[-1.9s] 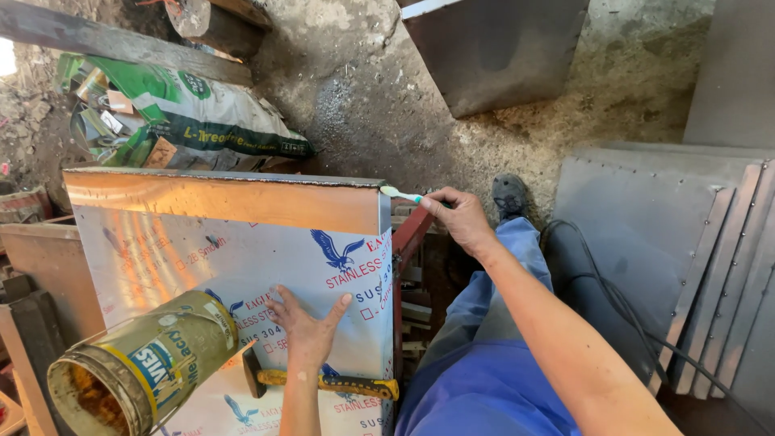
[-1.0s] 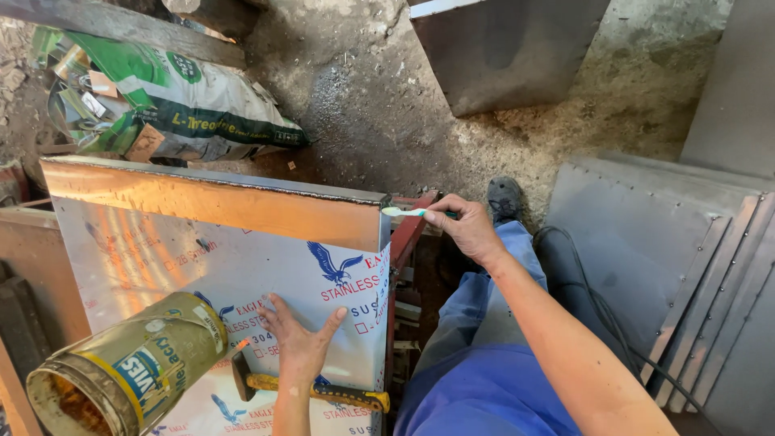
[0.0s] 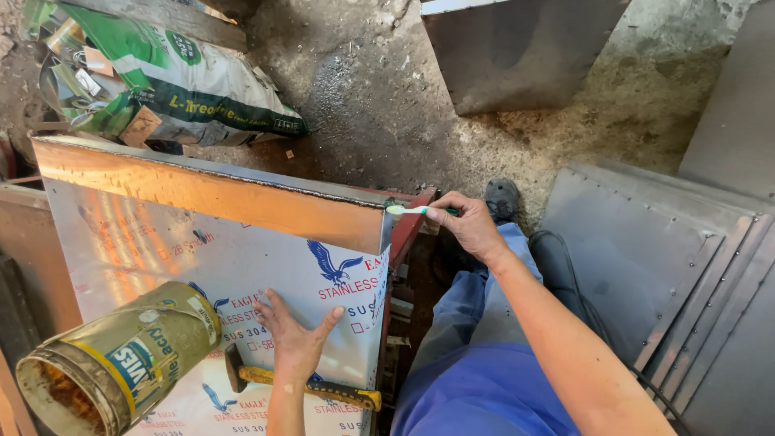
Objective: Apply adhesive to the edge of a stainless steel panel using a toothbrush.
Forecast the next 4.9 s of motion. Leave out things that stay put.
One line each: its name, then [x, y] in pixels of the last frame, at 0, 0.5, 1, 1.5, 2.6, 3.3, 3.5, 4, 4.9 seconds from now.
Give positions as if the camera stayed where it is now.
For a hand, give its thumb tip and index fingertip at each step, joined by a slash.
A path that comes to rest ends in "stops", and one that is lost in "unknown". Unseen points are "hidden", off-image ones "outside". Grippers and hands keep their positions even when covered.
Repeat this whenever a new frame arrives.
white and green toothbrush: [421, 211] [440, 217] [416, 219] [427, 225] [409, 230] [384, 226] [381, 233] [415, 240] [402, 237]
left hand: [340, 314]/[266, 295] [345, 313]/[269, 294] [359, 307]/[279, 289] [360, 308]/[278, 289] [296, 271]/[253, 278] stops
right hand: [429, 214]/[429, 213] [455, 222]/[454, 216] [433, 227]/[442, 222] [443, 234]/[452, 228] [426, 241]/[432, 238] [404, 238]/[408, 230] [402, 248]/[409, 240] [431, 255]/[446, 255] [416, 251]/[430, 252]

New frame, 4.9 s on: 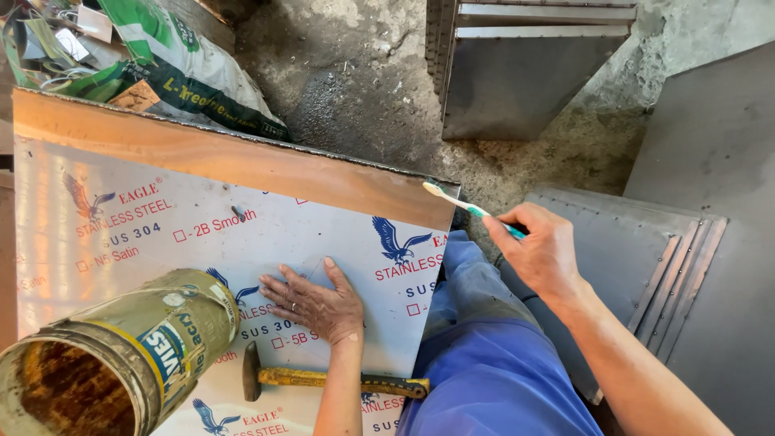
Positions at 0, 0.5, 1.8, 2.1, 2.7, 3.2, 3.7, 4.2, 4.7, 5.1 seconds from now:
white and green toothbrush: [472, 210] [464, 208] [409, 189] [365, 177] [375, 180] [370, 178] [400, 185] [480, 211] [487, 207] [435, 191]
right hand: [488, 221]/[499, 223] [479, 219]/[493, 222] [423, 199]/[437, 200] [376, 185]/[393, 188] [388, 189]/[405, 190] [382, 189]/[400, 190] [411, 197]/[427, 199] [494, 223]/[510, 224] [503, 218]/[518, 217] [450, 202]/[468, 202]

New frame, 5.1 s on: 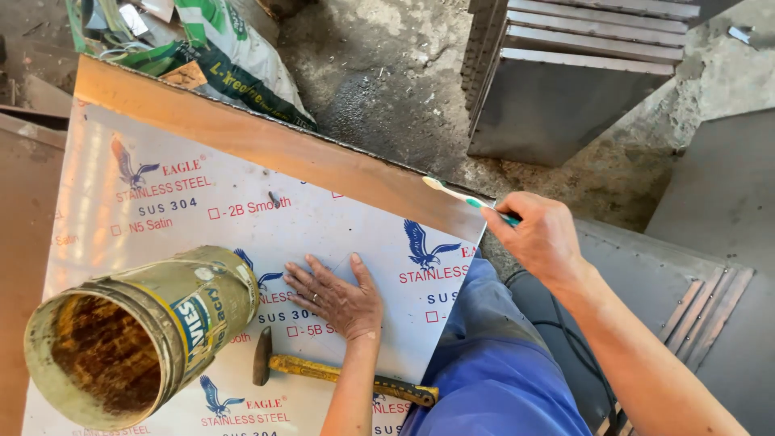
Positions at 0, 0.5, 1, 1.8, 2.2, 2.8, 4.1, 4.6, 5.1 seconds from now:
white and green toothbrush: [470, 200] [387, 172] [364, 163] [366, 168] [345, 162] [451, 194] [521, 215] [512, 200] [497, 183]
left hand: [354, 258]/[302, 258] [357, 259]/[305, 259] [358, 258]/[305, 258] [359, 258]/[307, 258] [360, 259]/[307, 259] [360, 258]/[309, 258] [356, 253]/[305, 253] [354, 264]/[307, 266] [349, 269]/[309, 280]
right hand: [484, 212]/[501, 215] [399, 181]/[418, 184] [376, 171]/[392, 175] [378, 178]/[394, 182] [357, 169]/[376, 174] [461, 205]/[478, 208] [538, 225]/[552, 227] [534, 199]/[539, 194] [517, 178]/[522, 183]

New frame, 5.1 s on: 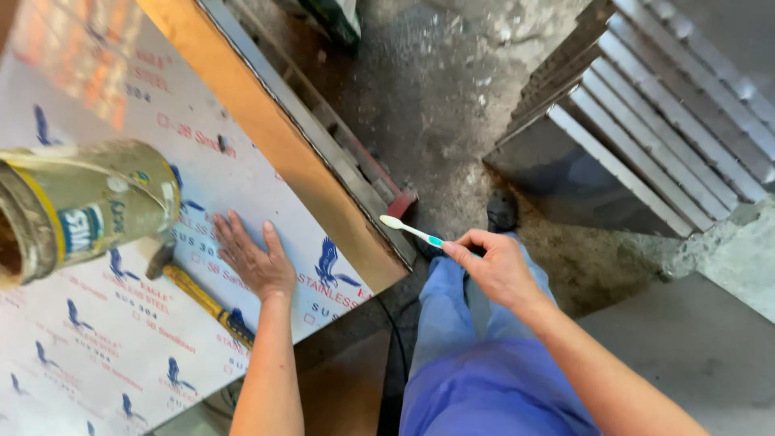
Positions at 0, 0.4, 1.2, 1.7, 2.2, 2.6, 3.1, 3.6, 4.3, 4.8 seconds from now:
white and green toothbrush: [430, 240] [454, 284] [444, 292] [444, 292] [450, 285] [422, 238] [423, 236] [387, 194] [364, 165] [378, 183]
right hand: [447, 249]/[452, 252] [469, 292]/[473, 300] [459, 302]/[459, 319] [462, 305]/[460, 324] [461, 296]/[457, 300] [436, 243]/[438, 242] [439, 239]/[443, 237] [403, 201]/[409, 199] [377, 170]/[391, 173] [391, 191]/[403, 193]

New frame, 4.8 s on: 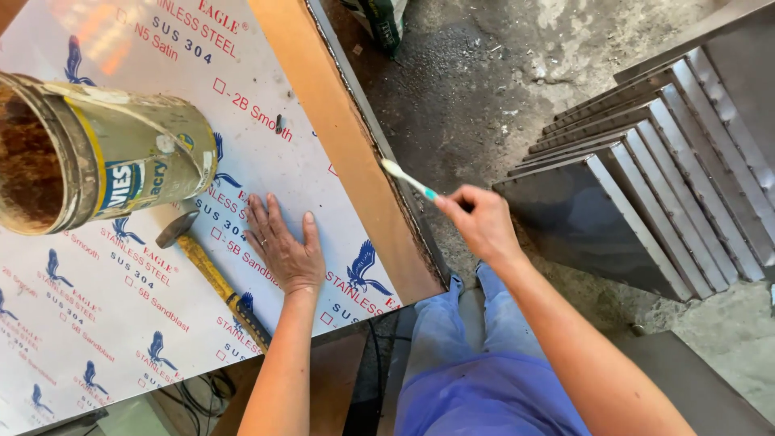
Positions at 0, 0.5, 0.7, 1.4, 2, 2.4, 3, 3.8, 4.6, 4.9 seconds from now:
white and green toothbrush: [426, 191] [413, 165] [430, 186] [444, 172] [387, 69] [397, 97] [385, 81] [365, 95] [331, 68] [317, 29]
left hand: [310, 215]/[270, 195] [310, 216]/[268, 196] [313, 214]/[270, 194] [299, 198]/[267, 173] [294, 177]/[257, 146] [295, 179]/[259, 150] stops
right hand: [439, 202]/[448, 206] [427, 173]/[439, 178] [442, 196]/[454, 199] [453, 185]/[470, 193] [393, 78]/[415, 86] [402, 104]/[423, 113] [391, 90]/[413, 101] [369, 108]/[387, 124] [334, 80]/[350, 100] [319, 39]/[335, 60]

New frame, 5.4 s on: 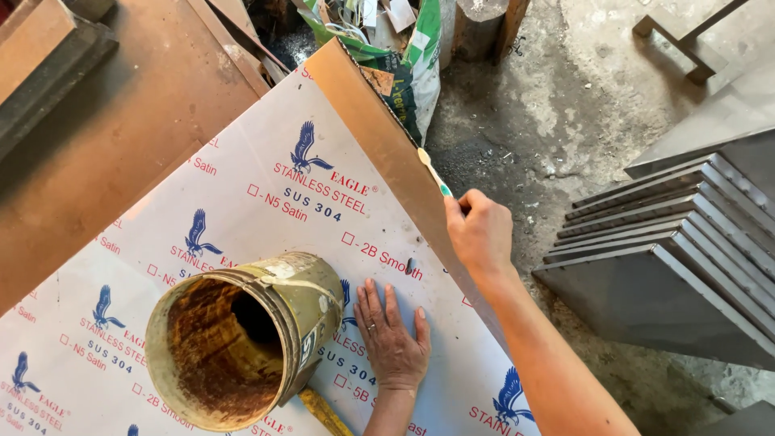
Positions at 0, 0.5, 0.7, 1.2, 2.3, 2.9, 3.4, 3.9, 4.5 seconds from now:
white and green toothbrush: [442, 187] [411, 171] [418, 180] [421, 176] [390, 131] [402, 121] [379, 97] [373, 89] [364, 85]
right hand: [447, 196]/[459, 211] [408, 180]/[409, 199] [416, 191]/[418, 209] [419, 185]/[421, 206] [390, 142]/[401, 156] [407, 130]/[423, 139] [383, 105]/[396, 114] [376, 98]/[390, 107] [366, 90]/[380, 102]

